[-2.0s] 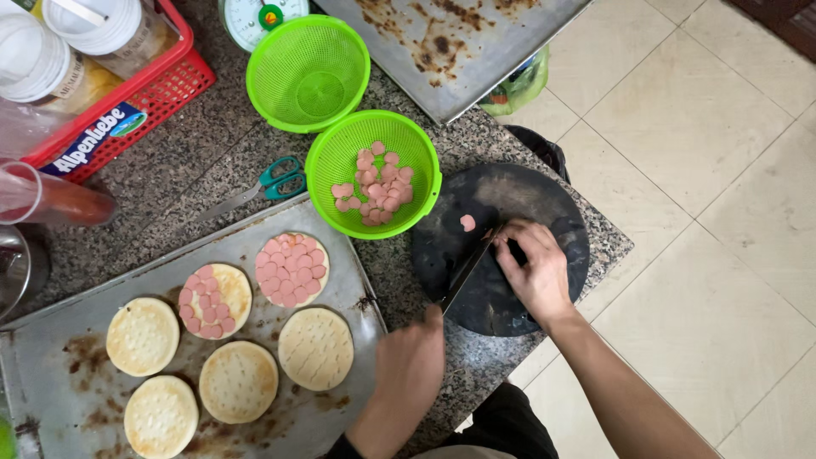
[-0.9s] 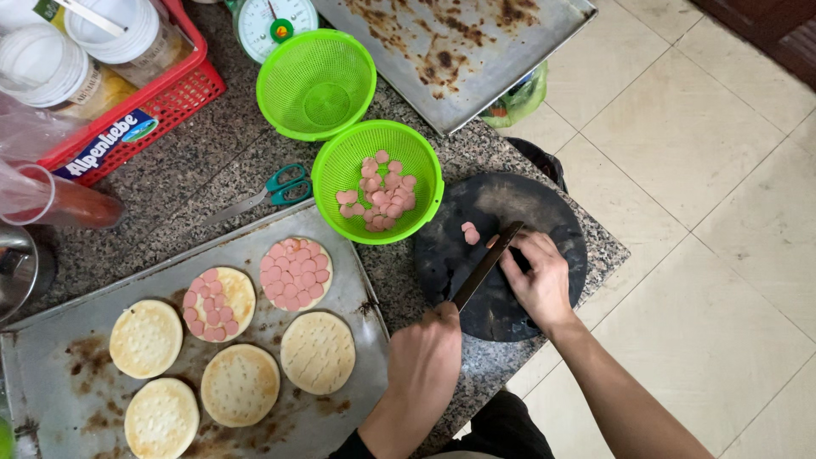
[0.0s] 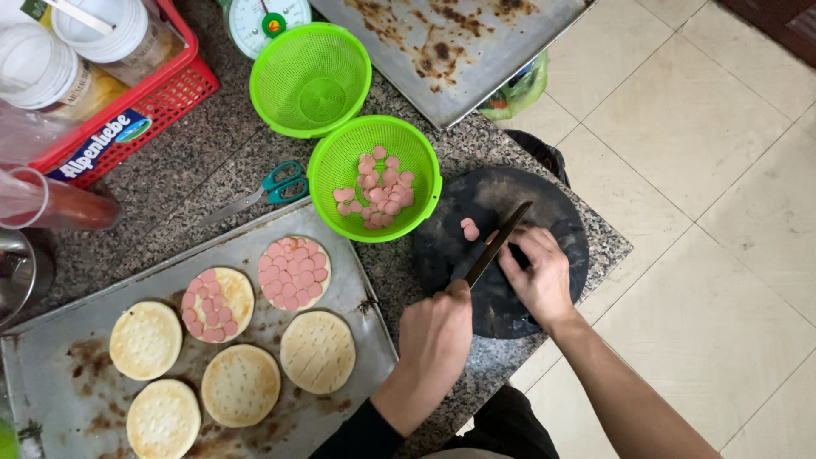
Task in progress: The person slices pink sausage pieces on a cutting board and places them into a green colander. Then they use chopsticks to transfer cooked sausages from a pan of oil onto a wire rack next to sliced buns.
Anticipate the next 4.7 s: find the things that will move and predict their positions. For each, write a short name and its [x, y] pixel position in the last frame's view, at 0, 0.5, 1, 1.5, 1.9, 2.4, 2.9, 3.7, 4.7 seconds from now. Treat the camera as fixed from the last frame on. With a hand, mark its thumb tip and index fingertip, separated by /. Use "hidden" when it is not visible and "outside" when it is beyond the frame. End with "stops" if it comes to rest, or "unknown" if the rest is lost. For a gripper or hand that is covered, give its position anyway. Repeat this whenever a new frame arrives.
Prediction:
kitchen knife: [495, 249] [485, 258] [468, 273] [469, 271] [455, 275] [485, 262] [482, 265] [488, 255] [468, 270]
left hand: [457, 296]/[455, 295] [447, 316]/[444, 307] [439, 323]/[436, 309] [439, 326]/[438, 335] [435, 324]/[428, 316] [442, 319]/[439, 308] [441, 317]/[441, 309] [449, 308]/[449, 307] [438, 326]/[435, 313]

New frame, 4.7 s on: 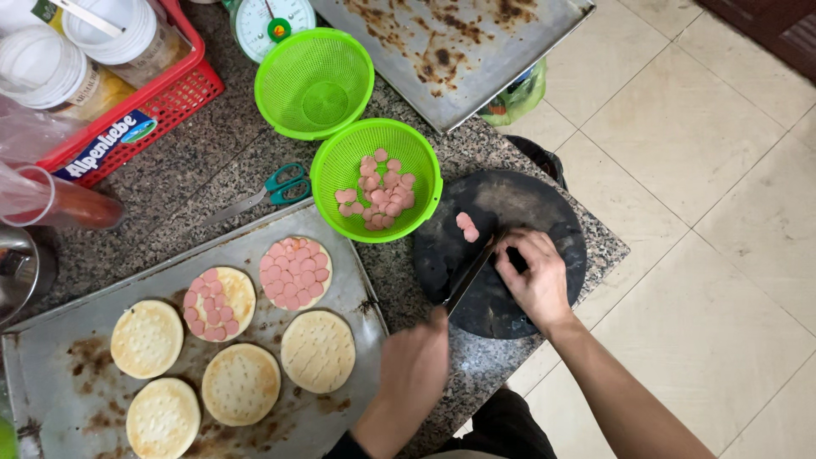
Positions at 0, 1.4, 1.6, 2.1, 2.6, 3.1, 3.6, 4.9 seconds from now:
kitchen knife: [469, 274] [487, 267] [483, 270] [492, 258] [487, 258] [471, 273] [468, 278] [482, 267]
left hand: [439, 329]/[436, 317] [445, 323]/[442, 308] [444, 327]/[444, 314] [450, 310]/[449, 308] [449, 312]/[444, 305] [438, 324]/[438, 310] [440, 329]/[436, 333] [440, 327]/[436, 315]

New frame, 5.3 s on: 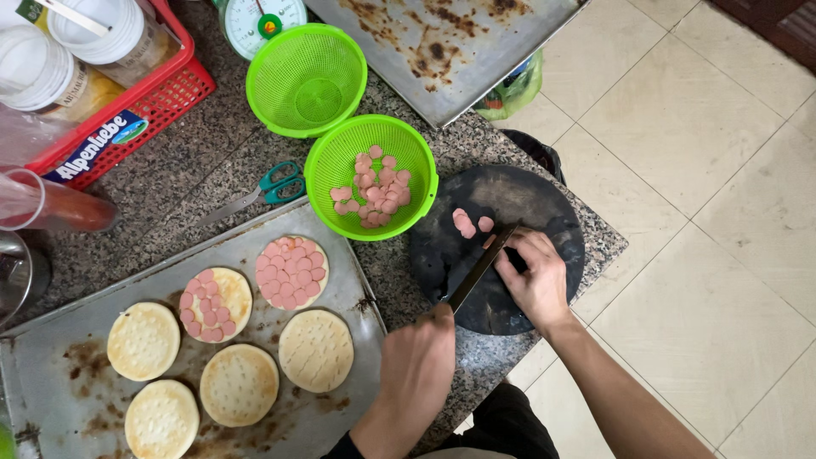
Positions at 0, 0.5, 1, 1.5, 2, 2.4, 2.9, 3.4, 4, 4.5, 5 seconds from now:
left hand: [436, 328]/[433, 319] [437, 327]/[436, 322] [443, 312]/[438, 309] [447, 309]/[445, 301] [433, 327]/[431, 320] [444, 325]/[442, 311] [438, 325]/[437, 318] [441, 327]/[442, 321] [450, 310]/[446, 309] [443, 329]/[442, 322] [441, 321]/[440, 310]

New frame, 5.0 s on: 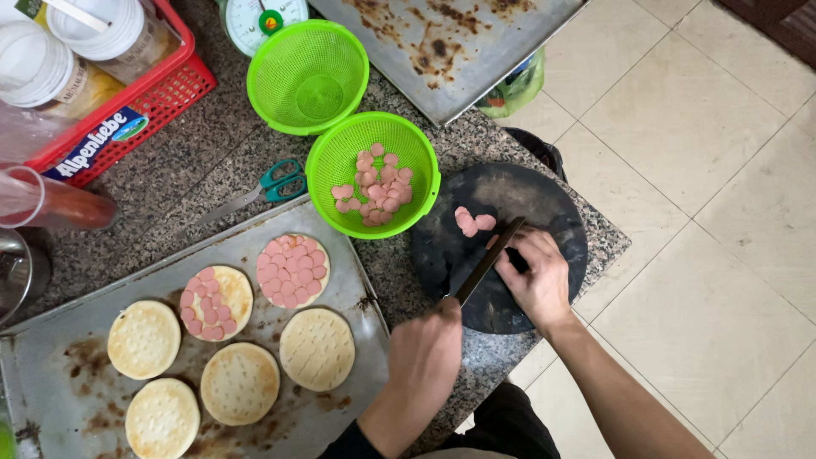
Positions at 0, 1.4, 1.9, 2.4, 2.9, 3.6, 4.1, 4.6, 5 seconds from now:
kitchen knife: [487, 261] [478, 264] [468, 276] [489, 264] [488, 267] [487, 265] [479, 272] [483, 264] [474, 271]

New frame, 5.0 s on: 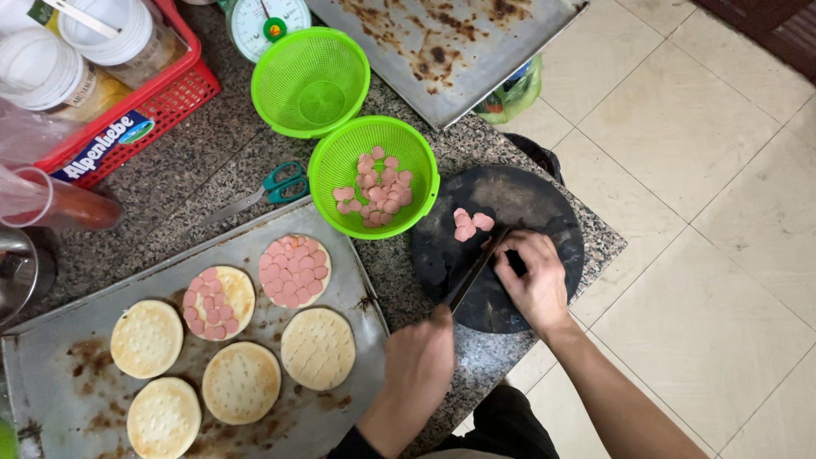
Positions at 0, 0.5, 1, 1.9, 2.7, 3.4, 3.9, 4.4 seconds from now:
kitchen knife: [472, 272] [450, 276] [403, 287] [381, 255] [344, 262] [479, 219] [624, 170] hidden
bunch of pink sausage slices: [471, 224] [471, 224] [471, 231] [418, 189] [384, 175] [384, 175] [384, 175] hidden
left hand: [442, 320]/[434, 318] [418, 333]/[414, 334] [390, 325]/[395, 333] [371, 289]/[362, 305] [359, 277]/[345, 248] [460, 274]/[450, 231] [756, 52]/outside outside
right hand: [499, 256]/[502, 245] [504, 259]/[510, 256] [477, 249]/[489, 206] [426, 208]/[429, 183] [463, 194]/[474, 147] [746, 207]/[726, 203] outside outside

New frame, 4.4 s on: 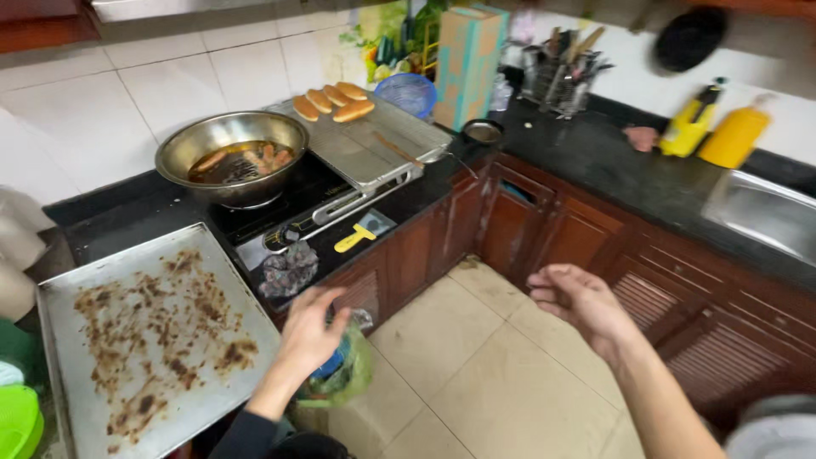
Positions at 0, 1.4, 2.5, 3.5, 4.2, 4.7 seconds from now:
wooden chopsticks: [395, 148] [419, 101] [384, 72] [269, 58] [278, 89] [282, 96]
left hand: [346, 313]/[341, 291] [436, 130]/[430, 118] [381, 70]/[381, 77] [273, 43]/[273, 62] [282, 82]/[278, 95] [282, 91]/[275, 102]
right hand: [555, 270]/[544, 274] [422, 85]/[420, 90] [381, 61]/[378, 71] [346, 44]/[344, 59] [350, 65]/[348, 77] [348, 64]/[346, 75]

